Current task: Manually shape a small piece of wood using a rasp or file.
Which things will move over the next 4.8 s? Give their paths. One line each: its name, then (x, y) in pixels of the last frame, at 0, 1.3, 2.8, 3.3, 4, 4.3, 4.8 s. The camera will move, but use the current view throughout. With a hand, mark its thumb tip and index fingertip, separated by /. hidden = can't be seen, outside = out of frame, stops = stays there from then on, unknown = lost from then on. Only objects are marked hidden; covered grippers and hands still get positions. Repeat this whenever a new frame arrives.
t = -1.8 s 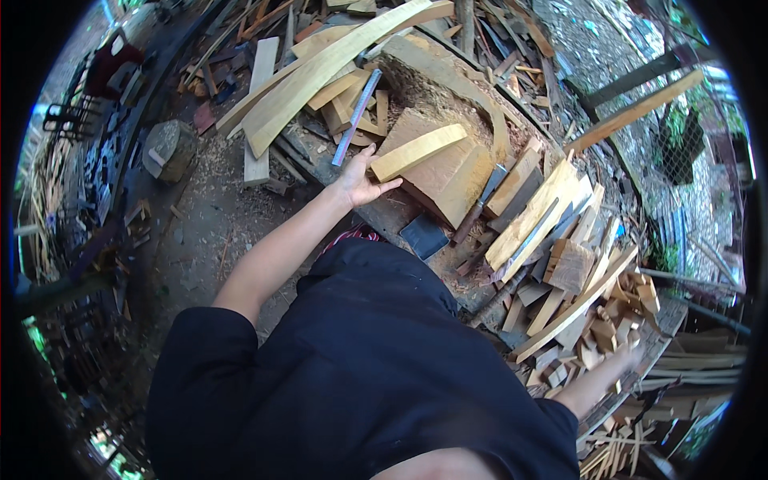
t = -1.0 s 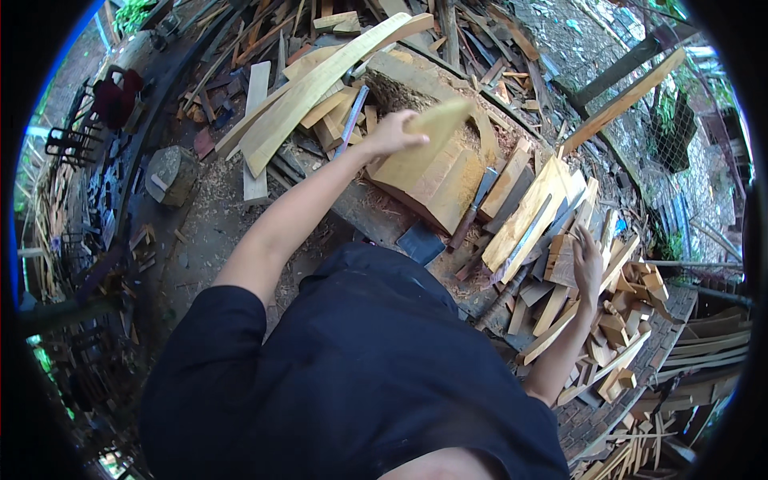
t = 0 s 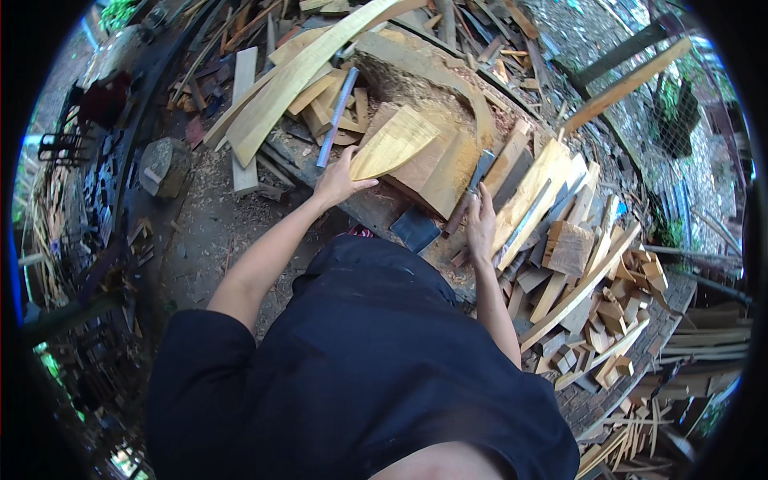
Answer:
tapered yellow wood block: (395, 142) (398, 148) (398, 144) (397, 144) (397, 139) (404, 137) (406, 153)
wide chisel with wooden handle: (472, 188) (471, 194) (470, 188) (472, 191) (467, 198) (505, 198) (431, 179)
left hand: (375, 184)/(355, 148) (370, 169)/(365, 186) (369, 166)/(373, 184) (365, 176)/(371, 180) (366, 173)/(371, 178) (380, 175)/(383, 182) (390, 185)/(379, 187)
right hand: (474, 196)/(480, 184) (445, 225)/(468, 207) (453, 203)/(457, 197) (445, 218)/(463, 208) (455, 215)/(466, 202) (502, 250)/(498, 220) (430, 213)/(429, 175)

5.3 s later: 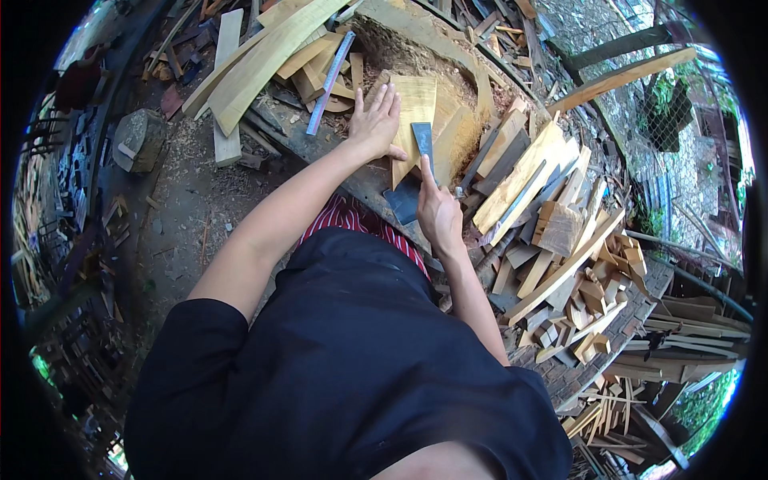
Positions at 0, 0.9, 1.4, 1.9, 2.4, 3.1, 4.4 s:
wide chisel with wooden handle: (426, 164) (432, 146) (443, 119) (441, 91) (436, 108) (437, 121) (440, 125)
right hand: (426, 182)/(429, 152) (429, 161)/(432, 135) (437, 134)/(441, 111) (437, 103)/(442, 84) (434, 127)/(436, 103) (436, 140)/(439, 115) (442, 137)/(440, 112)

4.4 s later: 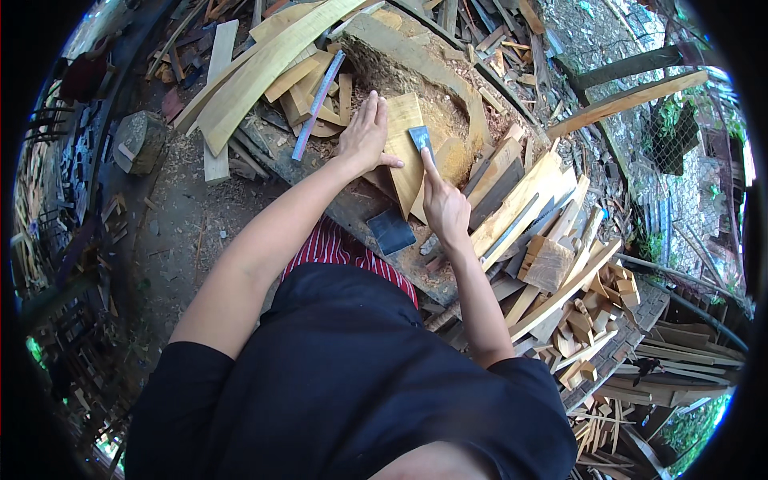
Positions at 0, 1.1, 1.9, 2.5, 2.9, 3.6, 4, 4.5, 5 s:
wide chisel with wooden handle: (427, 160) (419, 130) (416, 150) (406, 140) (400, 135) (399, 130) (411, 137) (419, 123) (422, 147)
right hand: (429, 172)/(429, 145) (415, 147)/(419, 115) (417, 165)/(415, 137) (407, 150)/(405, 123) (404, 155)/(400, 128) (400, 147)/(398, 120) (411, 154)/(410, 126) (415, 143)/(418, 116) (423, 162)/(423, 137)

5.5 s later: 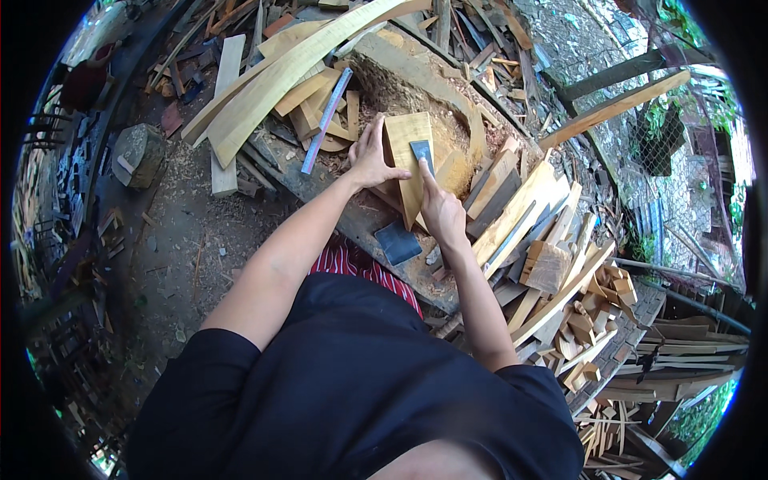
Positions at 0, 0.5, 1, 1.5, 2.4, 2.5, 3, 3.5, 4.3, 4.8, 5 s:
wide chisel with wooden handle: (426, 170) (431, 155) (435, 130) (427, 150) (414, 165) (417, 188) (412, 178) (410, 148) (423, 163) (431, 154) (429, 162)
right hand: (424, 182)/(423, 154) (432, 170)/(430, 146) (435, 143)/(434, 120) (429, 164)/(428, 140) (418, 183)/(414, 157) (419, 200)/(414, 172) (414, 192)/(411, 164) (409, 163)/(408, 137) (426, 179)/(423, 151) (434, 173)/(429, 148) (432, 179)/(431, 155)

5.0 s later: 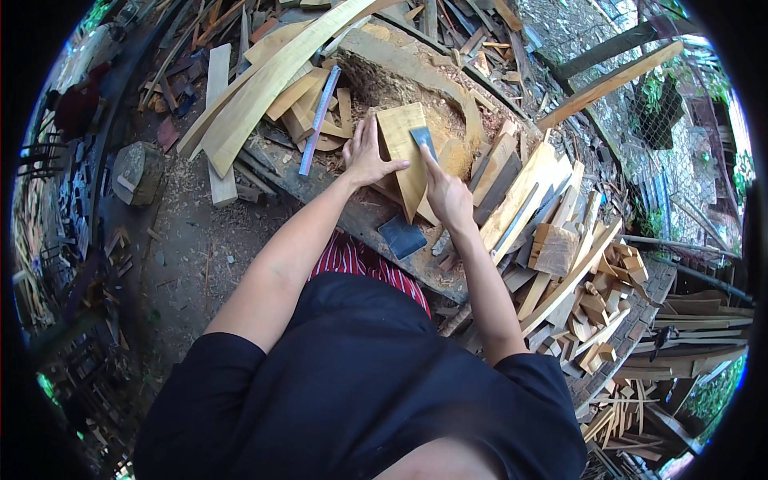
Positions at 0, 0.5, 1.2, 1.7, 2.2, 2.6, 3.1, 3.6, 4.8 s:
wide chisel with wooden handle: (427, 155) (432, 165) (422, 139) (415, 157) (426, 173) (430, 180) (434, 186) (434, 184) (431, 145)
right hand: (431, 172)/(428, 147) (433, 177)/(428, 150) (426, 158)/(421, 133) (419, 171)/(413, 143) (428, 185)/(422, 158) (433, 194)/(428, 166) (436, 198)/(430, 170) (436, 198)/(432, 171) (431, 158)/(427, 134)

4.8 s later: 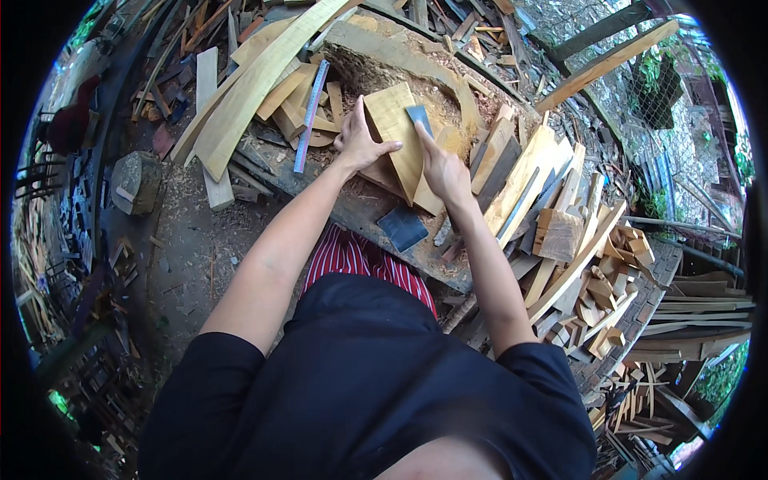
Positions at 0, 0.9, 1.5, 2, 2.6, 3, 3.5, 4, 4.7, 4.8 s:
wide chisel with wooden handle: (424, 133) (417, 136) (413, 158) (407, 156) (400, 139) (400, 122) (417, 127) (421, 121) (422, 198) (424, 177)
left hand: (399, 148)/(357, 97) (402, 151)/(358, 98) (404, 162)/(364, 99) (402, 168)/(366, 99) stops
right hand: (425, 147)/(420, 123) (424, 153)/(414, 127) (420, 171)/(408, 143) (412, 170)/(402, 143) (404, 162)/(396, 132) (409, 150)/(399, 118) (419, 153)/(413, 122) (427, 142)/(418, 115) (427, 214)/(421, 183) (428, 195)/(424, 165)

